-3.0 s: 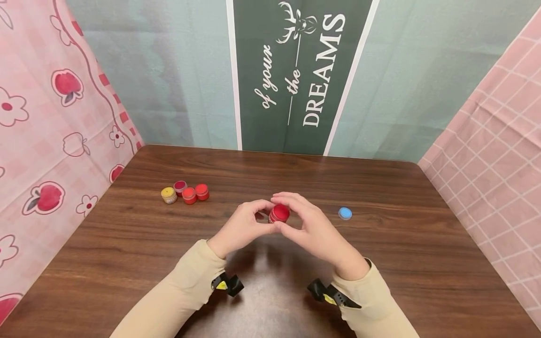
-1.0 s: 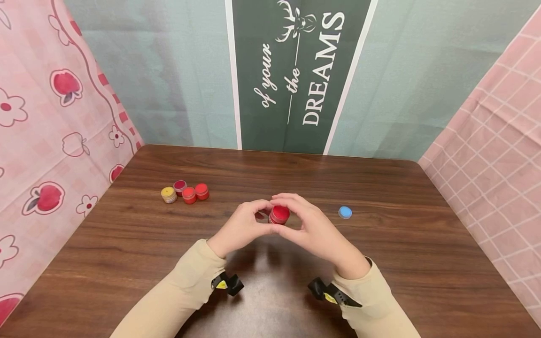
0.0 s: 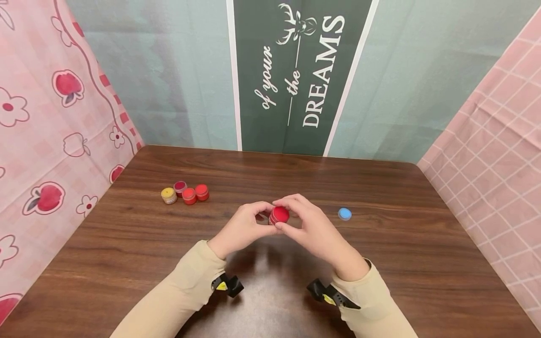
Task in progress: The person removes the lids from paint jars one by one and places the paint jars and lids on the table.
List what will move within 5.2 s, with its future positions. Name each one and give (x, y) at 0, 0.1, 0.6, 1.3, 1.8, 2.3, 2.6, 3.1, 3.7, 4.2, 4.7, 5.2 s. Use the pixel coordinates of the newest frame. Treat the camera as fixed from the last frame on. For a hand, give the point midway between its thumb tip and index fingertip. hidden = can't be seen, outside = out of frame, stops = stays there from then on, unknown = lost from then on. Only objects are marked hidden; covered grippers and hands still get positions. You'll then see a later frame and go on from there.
crimson paint jar: (278, 219) (279, 220) (281, 218) (283, 212) (281, 208) (280, 207) stops
crimson jar lid: (281, 214) (280, 215) (282, 213) (319, 192) (362, 205) (364, 210) (363, 212) hidden hidden hidden (366, 214) (366, 214)
orange-red paint jar: (189, 198) (189, 198) (189, 198) (189, 198) (189, 198) (189, 198) (189, 198) (189, 198) (190, 195) (191, 194) (255, 201) (279, 221)
orange-red jar lid: (188, 193) (188, 193) (188, 193) (188, 193) (188, 193) (188, 193) (188, 193) (188, 193) (190, 192) (190, 190) (255, 195) (282, 216)
left hand: (288, 224) (288, 224) (289, 225) (289, 218) (283, 213) (282, 213) (268, 198) (178, 177) (192, 196) (194, 195) (263, 207) (286, 226)
right hand: (279, 219) (278, 220) (278, 220) (320, 193) (368, 207) (371, 214) (370, 215) (366, 202) (351, 192) (328, 188) (284, 208) (279, 223)

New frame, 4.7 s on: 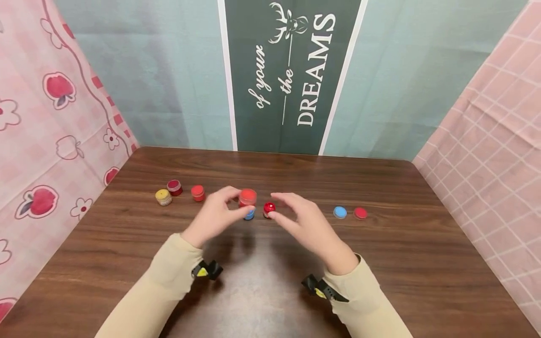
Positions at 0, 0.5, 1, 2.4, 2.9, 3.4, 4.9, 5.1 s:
orange-red paint jar: (247, 201) (271, 220) stops
orange-red jar lid: (248, 195) (274, 216) stops
left hand: (256, 206) (280, 225) stops
right hand: (276, 208) (272, 222) stops

